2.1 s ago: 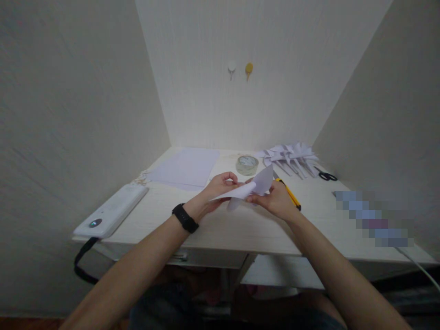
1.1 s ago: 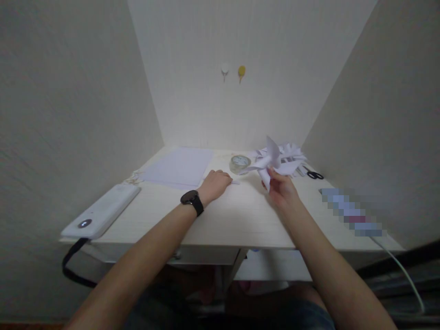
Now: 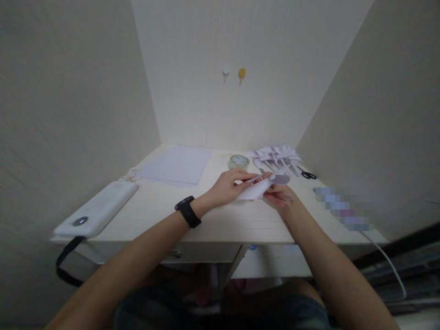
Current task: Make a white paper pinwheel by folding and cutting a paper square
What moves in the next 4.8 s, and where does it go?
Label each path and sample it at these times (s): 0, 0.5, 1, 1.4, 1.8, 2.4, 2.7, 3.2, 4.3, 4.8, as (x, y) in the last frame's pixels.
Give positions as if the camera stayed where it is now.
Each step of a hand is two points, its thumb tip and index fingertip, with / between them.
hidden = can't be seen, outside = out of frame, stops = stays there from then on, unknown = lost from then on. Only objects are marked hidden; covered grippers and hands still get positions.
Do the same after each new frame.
white paper pinwheel head: (263, 186) (261, 187) (259, 187) (258, 179) (258, 177) (253, 177) (252, 178) (253, 179) (258, 179) (258, 183)
thin white paper stick: (253, 181) (251, 181) (249, 182) (238, 192) (233, 196) (233, 193) (232, 194) (232, 195) hidden hidden
left hand: (254, 182)/(262, 177) (251, 185)/(261, 177) (248, 186)/(260, 178) (246, 183)/(256, 179) (245, 184)/(254, 181) (246, 179)/(247, 177) (244, 179)/(245, 177) (245, 179)/(244, 178) (246, 177)/(248, 176) (247, 177)/(248, 176)
right hand: (263, 190)/(264, 180) (261, 190)/(262, 180) (260, 189)/(260, 180) (258, 186)/(256, 176) (256, 183)/(255, 173) (251, 185)/(250, 175) (249, 184)/(251, 176) (248, 185)/(251, 176) (250, 183)/(252, 175) (251, 181)/(250, 177)

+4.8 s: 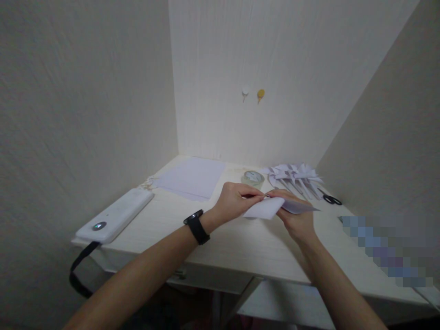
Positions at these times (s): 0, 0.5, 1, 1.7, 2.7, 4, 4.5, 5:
white paper pinwheel head: (276, 205) (274, 206) (269, 209) (268, 211) (268, 210) (276, 176) (269, 169) (273, 168)
thin white paper stick: hidden hidden hidden (253, 184) hidden (253, 189) (247, 179) (249, 193)
left hand: (264, 197)/(265, 197) (262, 197)/(264, 196) (262, 197)/(266, 198) (260, 199)/(265, 202) (266, 203)/(268, 205) (258, 191)/(260, 196) (248, 183)/(244, 189) (255, 192)/(256, 192)
right hand: (268, 203)/(268, 198) (268, 203)/(267, 198) (269, 205)/(264, 199) (270, 210)/(268, 204) (270, 206)/(270, 205) (276, 177)/(280, 173) (289, 182)/(295, 171) (269, 186)/(269, 185)

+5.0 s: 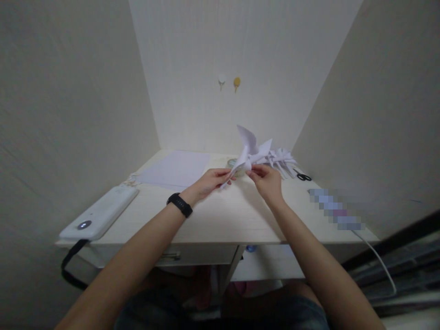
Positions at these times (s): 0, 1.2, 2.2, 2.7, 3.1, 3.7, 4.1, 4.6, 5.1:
white paper pinwheel head: (249, 154) (232, 150) (229, 149) (224, 153) (235, 144) (256, 157) stops
thin white paper stick: (230, 179) (226, 174) (228, 175) (231, 174) (241, 168) (261, 168) stops
right hand: (247, 171)/(247, 169) (218, 185)/(221, 167) (230, 176)/(229, 168) (235, 186)/(233, 187) (242, 176)/(242, 177) (261, 170)/(265, 169) (261, 166)/(264, 169) (245, 176)/(245, 179) (246, 175)/(247, 178)

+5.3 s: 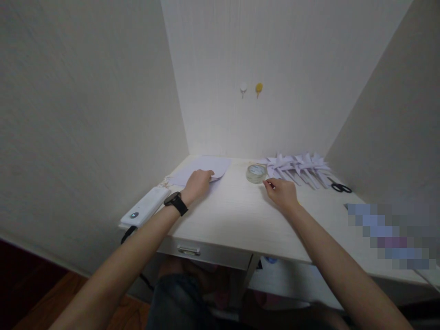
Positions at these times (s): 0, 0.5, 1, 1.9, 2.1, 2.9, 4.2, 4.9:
white paper sheet: (201, 169) (201, 169) (200, 170) (200, 170) (202, 175) (216, 204) (227, 208) (279, 188)
left hand: (209, 178)/(212, 177) (211, 179)/(211, 177) (219, 182)/(216, 185) (216, 182)/(216, 185) (218, 184)/(219, 186) (260, 232)/(261, 230) (251, 260)/(248, 241) (226, 155)/(231, 161)
right hand: (265, 182)/(266, 185) (272, 181)/(273, 183) (267, 185)/(264, 179) (287, 194)/(287, 197) (290, 198)/(289, 203) (255, 197)/(254, 202) unknown

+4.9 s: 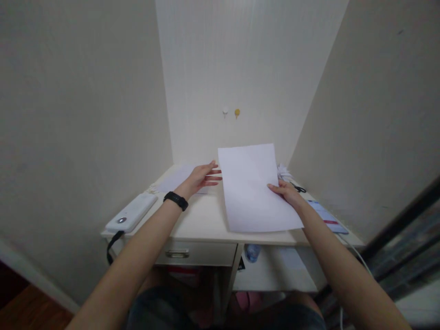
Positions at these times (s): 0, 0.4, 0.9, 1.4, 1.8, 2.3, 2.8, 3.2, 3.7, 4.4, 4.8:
white paper sheet: (256, 187) (249, 210) (249, 215) (246, 198) (242, 197) (243, 196) (243, 200) (240, 203) (237, 200) (237, 199) (235, 183)
left hand: (215, 162)/(218, 168) (221, 185)/(218, 186) (214, 188)/(212, 188) (224, 195)/(221, 197) (223, 199)/(218, 199) (223, 197)/(223, 195) (222, 198)/(222, 197) (217, 185)/(221, 188) (219, 185)/(216, 190) (221, 189)/(219, 188) (220, 181)/(219, 184)
right hand: (266, 188)/(265, 185) (259, 203)/(258, 204) (260, 207)/(260, 204) (260, 202)/(260, 195) (255, 200)/(253, 194) (255, 201)/(253, 192) (256, 203)/(253, 193) (255, 202)/(253, 195) (259, 207)/(253, 198) (244, 194)/(241, 191) (239, 188)/(242, 179)

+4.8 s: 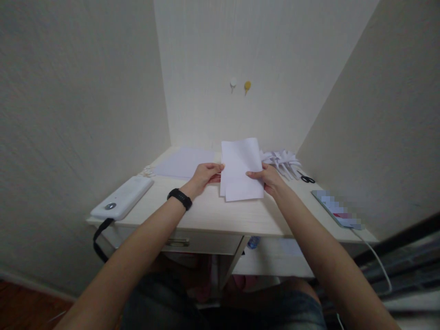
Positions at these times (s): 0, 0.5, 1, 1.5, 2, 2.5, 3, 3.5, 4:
white paper sheet: (242, 170) (237, 175) (226, 162) (234, 166) (234, 164) (229, 165) (232, 176) (240, 175) (245, 176)
left hand: (225, 166)/(223, 169) (225, 167)/(223, 173) (213, 162)/(211, 166) (222, 167)/(222, 172) (221, 166)/(221, 170) (216, 163)/(213, 166) (222, 167)/(218, 169) (228, 168)/(222, 168) (235, 152)/(232, 140)
right hand: (246, 175)/(250, 165) (241, 178)/(244, 168) (247, 184)/(248, 160) (251, 174)/(250, 169) (253, 172)/(252, 166) (247, 181)/(246, 163) (246, 177)/(245, 169) (247, 168)/(249, 160) (253, 173)/(258, 165)

